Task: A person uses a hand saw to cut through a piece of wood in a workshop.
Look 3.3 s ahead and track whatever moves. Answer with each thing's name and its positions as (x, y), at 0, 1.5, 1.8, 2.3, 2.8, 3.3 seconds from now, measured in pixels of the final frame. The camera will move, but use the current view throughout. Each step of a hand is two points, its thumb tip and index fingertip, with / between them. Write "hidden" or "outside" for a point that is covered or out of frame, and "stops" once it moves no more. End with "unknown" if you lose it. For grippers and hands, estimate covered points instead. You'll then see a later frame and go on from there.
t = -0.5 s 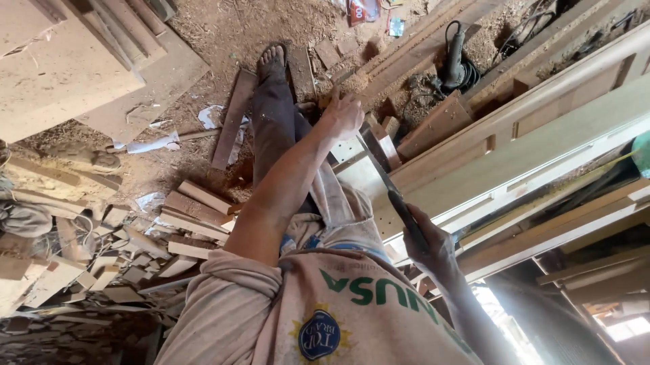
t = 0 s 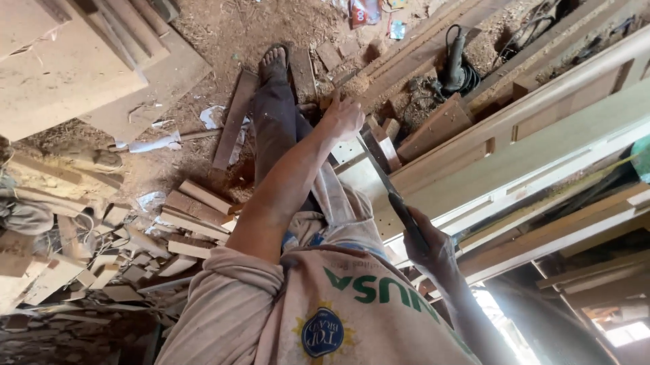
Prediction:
hand saw with dark handle: (386, 182) (386, 182) (368, 161) (368, 161) (451, 185) (461, 268)
left hand: (357, 119)/(354, 123) (356, 126)/(355, 130) (357, 125)/(356, 131) (358, 122)/(355, 129) (316, 86)/(321, 76) (228, 120)/(228, 123)
right hand: (405, 228)/(404, 207) (401, 225)/(400, 204) (383, 195)/(384, 174) (382, 195)/(382, 174) (437, 234)/(451, 228) (447, 262)/(470, 268)

